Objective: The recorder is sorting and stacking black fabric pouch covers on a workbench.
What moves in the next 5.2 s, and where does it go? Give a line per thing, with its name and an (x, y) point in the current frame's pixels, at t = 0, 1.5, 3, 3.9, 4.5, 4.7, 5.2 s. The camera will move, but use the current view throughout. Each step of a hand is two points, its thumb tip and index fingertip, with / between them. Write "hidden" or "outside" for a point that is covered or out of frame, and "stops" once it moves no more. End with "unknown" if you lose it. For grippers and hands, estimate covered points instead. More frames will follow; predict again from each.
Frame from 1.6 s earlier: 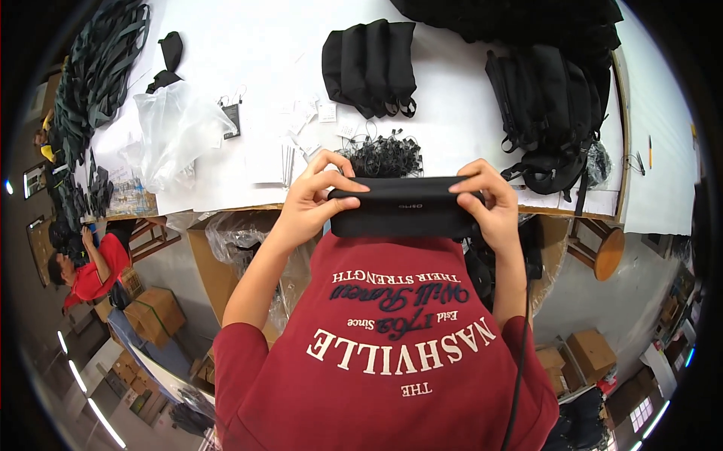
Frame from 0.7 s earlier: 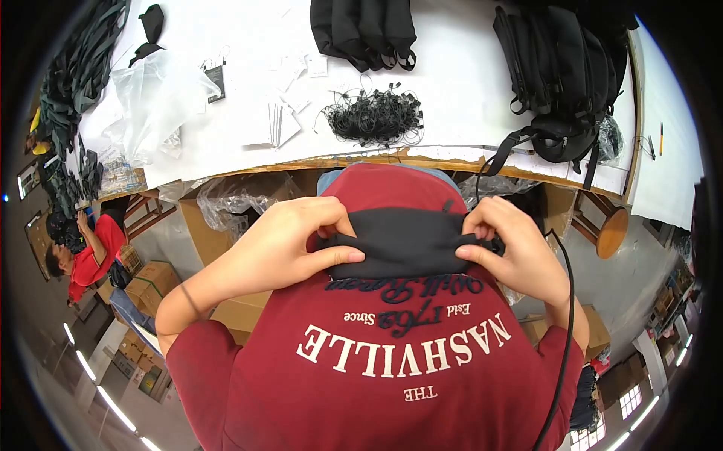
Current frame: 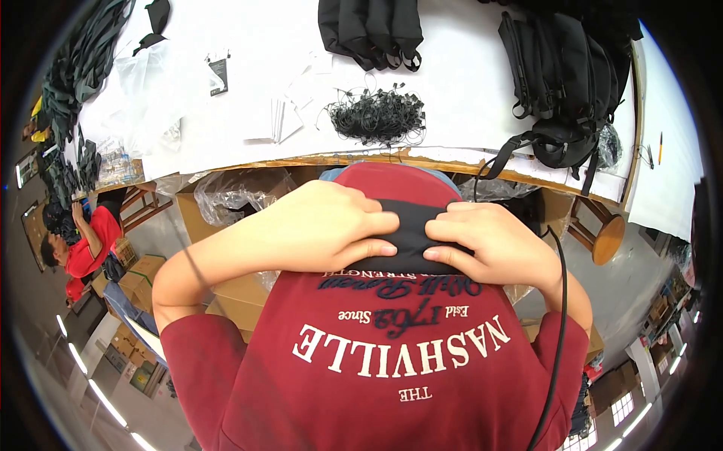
black fabric pouch: (407, 237) (384, 187) (363, 124) (399, 135) (337, 117) (351, 114) (370, 134)
left hand: (385, 252)/(360, 233) (330, 196)/(347, 180) (410, 167)/(415, 157) (403, 161)/(394, 154) (256, 104)/(336, 68) (308, 97)/(371, 68) (364, 143)/(327, 66)
right hand: (432, 255)/(450, 244) (437, 210)/(430, 189) (445, 147)/(429, 148) (430, 179)/(439, 155) (400, 176)/(420, 154) (378, 179)/(384, 168) (409, 147)/(430, 154)

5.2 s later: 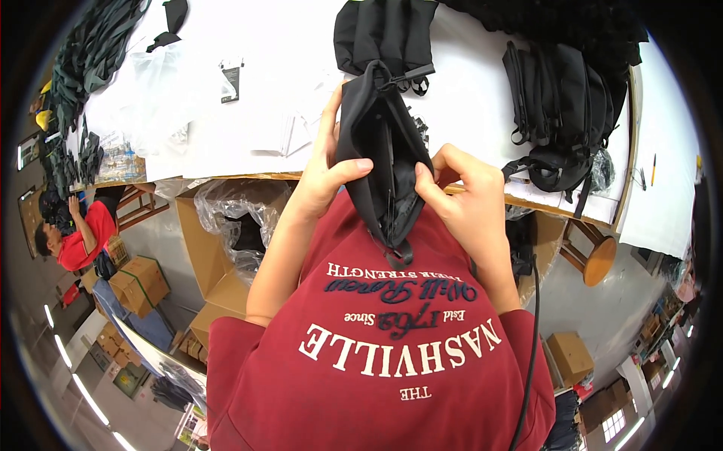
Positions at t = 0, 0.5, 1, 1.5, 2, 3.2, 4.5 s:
black fabric pouch: (382, 156) (381, 187) (352, 152) (353, 135) (382, 181) (388, 254) (386, 251)
left hand: (377, 164)/(343, 86) (376, 134)/(391, 127) (338, 96)/(365, 94) (343, 90)/(355, 83) (348, 179)/(345, 126) (347, 274)/(338, 245) (372, 211)/(379, 197)
right hand: (417, 170)/(436, 178) (443, 120)/(459, 105) (396, 208)/(395, 199) (411, 172)/(417, 133) (438, 179)/(413, 167) (443, 266)/(449, 251) (434, 267)/(439, 258)

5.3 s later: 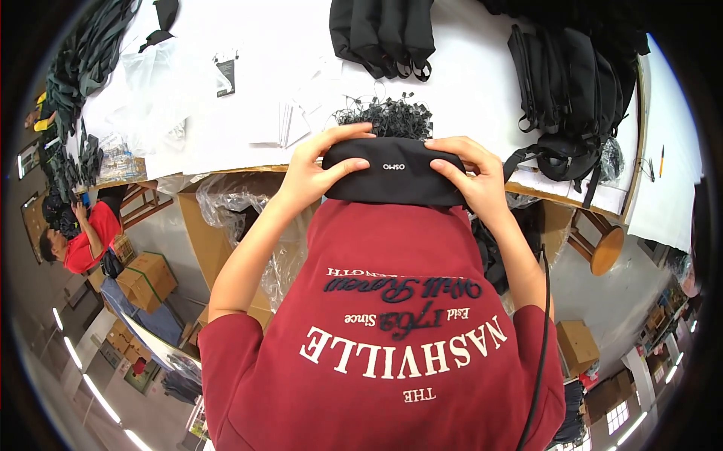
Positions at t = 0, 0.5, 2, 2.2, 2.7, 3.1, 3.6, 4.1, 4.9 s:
black fabric pouch: (393, 171) (401, 175) outside outside stops
black fabric pouch: (340, 29) (340, 29) (340, 29) (340, 29) (350, 23) (378, 26) (358, 27) (364, 18) (357, 21)
black fabric pouch: (365, 32) (365, 32) (365, 32) (365, 32) (378, 17) (405, 27) (382, 32) (387, 23) (384, 25)
black fabric pouch: (391, 32) (391, 32) (391, 32) (391, 32) (391, 32) (391, 32) (391, 32) (391, 32) (428, 21)
left hand: (363, 167)/(368, 131) (356, 175)/(365, 159) (451, 47)/(448, 18) (430, 31)/(425, 4) (363, 26)/(350, 23) (379, 21)/(376, 19) (356, 26)/(351, 18) (374, 23)/outside (387, 25)/outside
right hand: (433, 165)/(429, 148) (452, 178)/(453, 175) (453, 70)/(462, 54) (470, 70)/(479, 55) (356, 28)/(380, 7) (400, 32)/(427, 10) (384, 31)/(405, 21) (384, 40)/(400, 19) (408, 40)/(427, 17)

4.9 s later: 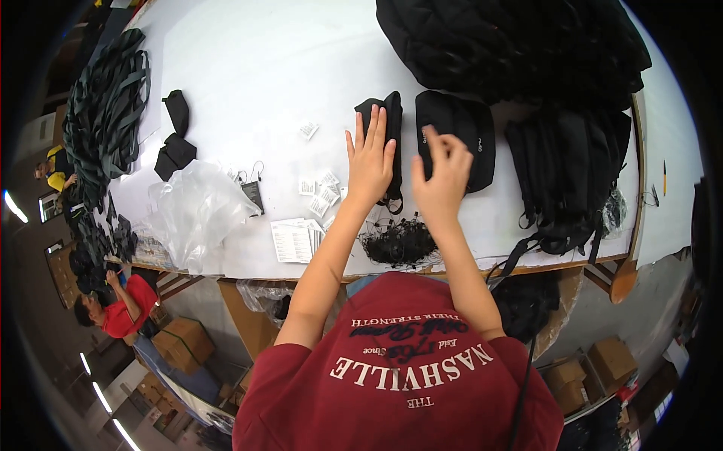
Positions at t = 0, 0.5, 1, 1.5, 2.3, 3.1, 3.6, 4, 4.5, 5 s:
black fabric pouch: (480, 144) (480, 144) (480, 144) (480, 144) (480, 144) (480, 144) (483, 156) (474, 150) (453, 148) (443, 146)
black fabric pouch: (432, 130) (418, 139) (418, 139) (419, 137) (421, 136) (408, 137) (409, 135) (407, 132) (401, 139) (407, 141)
black fabric pouch: (460, 131) (456, 131) (458, 140) (461, 145) (441, 139) (425, 139) stops
left hand: (395, 142)/(387, 111) (419, 152)/(419, 121) (417, 151)/(419, 122) unknown
right hand: (416, 159)/(430, 131) (427, 157)/(436, 130) (448, 159)/(481, 127) (481, 146)/(497, 124) (438, 149)/(450, 131) (443, 151)/(447, 128) (454, 161)/(474, 141) (447, 159)/(461, 144) (451, 149)/(455, 134) (412, 170)/(442, 136)

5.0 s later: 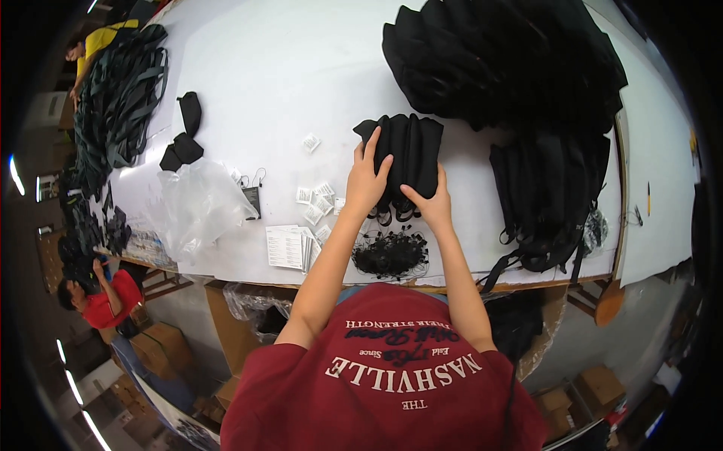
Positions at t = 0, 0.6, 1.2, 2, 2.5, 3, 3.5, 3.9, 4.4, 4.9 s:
black fabric pouch: (428, 160) (407, 154) (400, 153) (406, 161) stops
black fabric pouch: (368, 158) (354, 151) (345, 157) stops
black fabric pouch: (385, 160) (372, 157) (364, 156) (360, 160) stops
black fabric pouch: (399, 160) (386, 157) (379, 156) stops
black fabric pouch: (413, 160) (398, 156) (391, 155) stops
black fabric pouch: hidden hidden (499, 6) (499, 6) (528, 19) (430, 157) (443, 153) (447, 158) (435, 160) (426, 160)
black fabric pouch: hidden hidden (529, 2) (529, 2) (565, 16) (457, 160) (486, 160) (493, 162) stops
left hand: (390, 158)/(375, 128) (378, 160)/(372, 133) (381, 157)/(378, 131) (409, 166)/(412, 145) unknown
right hand: (401, 187)/(431, 159) (400, 174)/(419, 152) (397, 172)/(415, 148) (511, 35)/(522, 3) (535, 70)/(567, 59) (421, 192)/(441, 178) (438, 174)/(460, 152) (463, 164)/(471, 149) (409, 175)/(444, 156) (415, 168)/(428, 150)

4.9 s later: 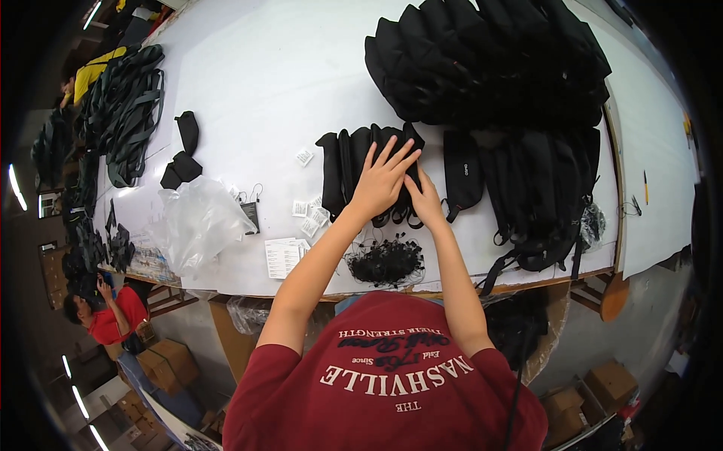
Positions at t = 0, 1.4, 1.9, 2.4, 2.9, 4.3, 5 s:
black fabric pouch: (463, 169) (424, 161) (428, 170) stops
black fabric pouch: hidden (505, 16) (531, 7) (462, 175) (441, 167) hidden (428, 168)
black fabric pouch: hidden hidden (494, 21) (494, 21) (494, 21) (510, 43) (449, 172)
left hand: (403, 172)/(416, 150) (427, 180)/(428, 154) (430, 181)/(434, 154) (426, 179)/(430, 153) (435, 178)/(438, 151) unknown
right hand: (403, 176)/(415, 157) (484, 130)/(485, 117) (546, 35)/(542, 1) (469, 203)/(459, 188) (455, 185)/(454, 172) (508, 97)/(526, 64) (455, 196)/(466, 171)

